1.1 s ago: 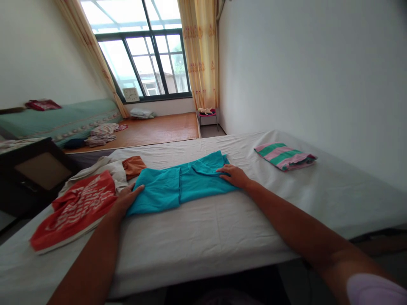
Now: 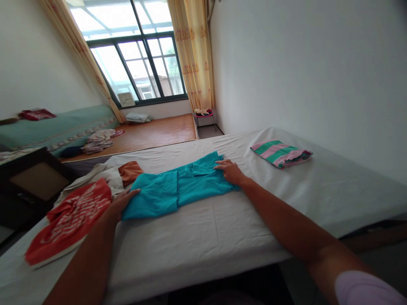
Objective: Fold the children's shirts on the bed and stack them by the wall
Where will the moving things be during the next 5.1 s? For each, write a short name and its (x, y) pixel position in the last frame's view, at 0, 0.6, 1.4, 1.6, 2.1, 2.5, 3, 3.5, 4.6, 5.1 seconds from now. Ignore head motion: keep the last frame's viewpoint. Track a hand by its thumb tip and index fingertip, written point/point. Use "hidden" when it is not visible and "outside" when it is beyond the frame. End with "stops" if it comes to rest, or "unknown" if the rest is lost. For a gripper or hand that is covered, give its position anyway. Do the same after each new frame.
turquoise shirt: (178, 188) (212, 177) (209, 177) (214, 177) (214, 174) (215, 173) (214, 176) stops
left hand: (142, 188)/(142, 184) (216, 157)/(209, 148) (201, 171)/(199, 167) (198, 171)/(198, 166) stops
right hand: (224, 172)/(214, 169) (244, 158)/(237, 156) (213, 175)/(211, 167) (228, 165)/(229, 160) (230, 160)/(226, 153) (202, 179)/(200, 171) (227, 164)/(228, 159) (212, 171)/(210, 165) (227, 165)/(227, 160) (216, 172)/(214, 166)

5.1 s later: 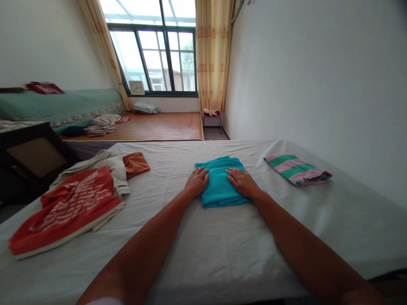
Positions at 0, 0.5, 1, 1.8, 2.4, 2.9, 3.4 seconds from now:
turquoise shirt: (223, 181) (223, 182) (221, 183) (220, 184) (224, 182) (231, 186) (232, 187)
left hand: (208, 175)/(209, 170) (208, 175)/(208, 170) (208, 176)/(207, 170) (207, 175)/(202, 166) (212, 181)/(212, 165) (217, 184)/(220, 172) (217, 182)/(225, 178)
right hand: (228, 178)/(225, 171) (235, 172)/(233, 165) (222, 174)/(220, 168) (237, 181)/(235, 174) (240, 177)/(240, 164) (247, 177)/(257, 162) (245, 177)/(255, 158)

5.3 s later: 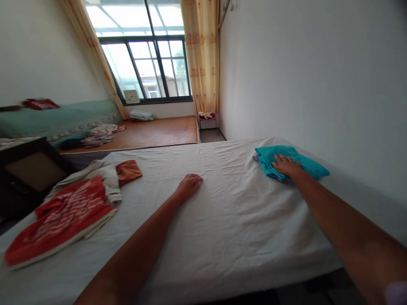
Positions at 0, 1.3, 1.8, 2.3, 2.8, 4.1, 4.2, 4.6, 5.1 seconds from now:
orange-red printed T-shirt: (64, 219) (73, 215) (155, 213) (170, 212) (207, 191) (200, 192) (200, 187) (195, 178) (195, 178)
left hand: (201, 184)/(204, 180) (52, 206)/(59, 205) (216, 213)/(226, 211) (144, 216)/(156, 203) (158, 170)/(160, 167) (146, 171)/(144, 175) (140, 165)/(140, 164) (154, 172)/(160, 169) (165, 192)/(170, 186)
right hand: (266, 164)/(267, 159) (214, 194)/(208, 187) (234, 172)/(231, 172) (212, 190)/(209, 190) (244, 166)/(244, 163) (241, 165)/(239, 169) (245, 160)/(242, 162) (236, 166)/(235, 159) (221, 185)/(217, 185)

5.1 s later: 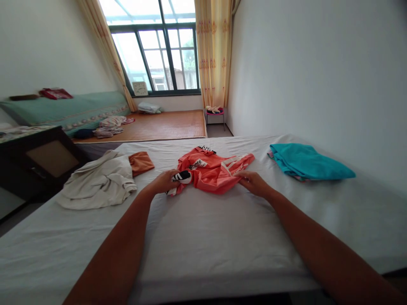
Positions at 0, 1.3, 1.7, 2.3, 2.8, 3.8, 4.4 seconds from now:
orange-red printed T-shirt: (209, 172) (216, 171) (215, 178) (217, 185) (218, 186) (212, 170) (212, 181)
left hand: (178, 185)/(183, 179) (182, 178)/(180, 176) (155, 172)/(164, 177) (176, 167)/(175, 167) (187, 162)/(187, 156) (176, 200)/(180, 193) (149, 252)/(166, 232)
right hand: (237, 180)/(232, 180) (263, 157)/(261, 159) (263, 166)/(253, 170) (258, 157)/(257, 155) (252, 163)/(255, 156) (250, 185)/(249, 180) (275, 208)/(268, 200)

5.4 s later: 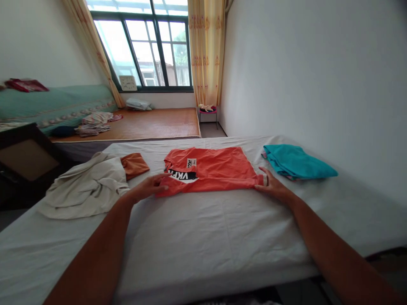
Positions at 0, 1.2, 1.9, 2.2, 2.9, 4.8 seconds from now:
left hand: (169, 187)/(172, 176) (171, 182)/(171, 170) (171, 182)/(172, 175) (169, 186)/(172, 177) (163, 183)/(169, 175) (172, 171)/(172, 174)
right hand: (256, 186)/(259, 168) (257, 177)/(257, 168) (262, 172)/(262, 166) (220, 181)/(217, 174) (200, 163)/(198, 158) (238, 153)/(240, 148)

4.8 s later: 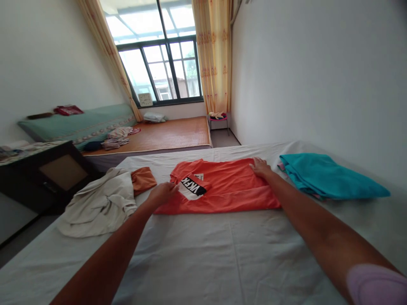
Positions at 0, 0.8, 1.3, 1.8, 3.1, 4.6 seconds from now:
left hand: (178, 187)/(178, 189) (196, 164)/(196, 164) (186, 145)/(187, 145) (202, 196)/(204, 191) (173, 171)/(171, 170) (203, 195)/(203, 185)
right hand: (250, 165)/(253, 158) (249, 167)/(247, 163) (250, 161)/(248, 160) (260, 174)/(255, 174) (265, 166)/(264, 165) (261, 168)/(261, 168)

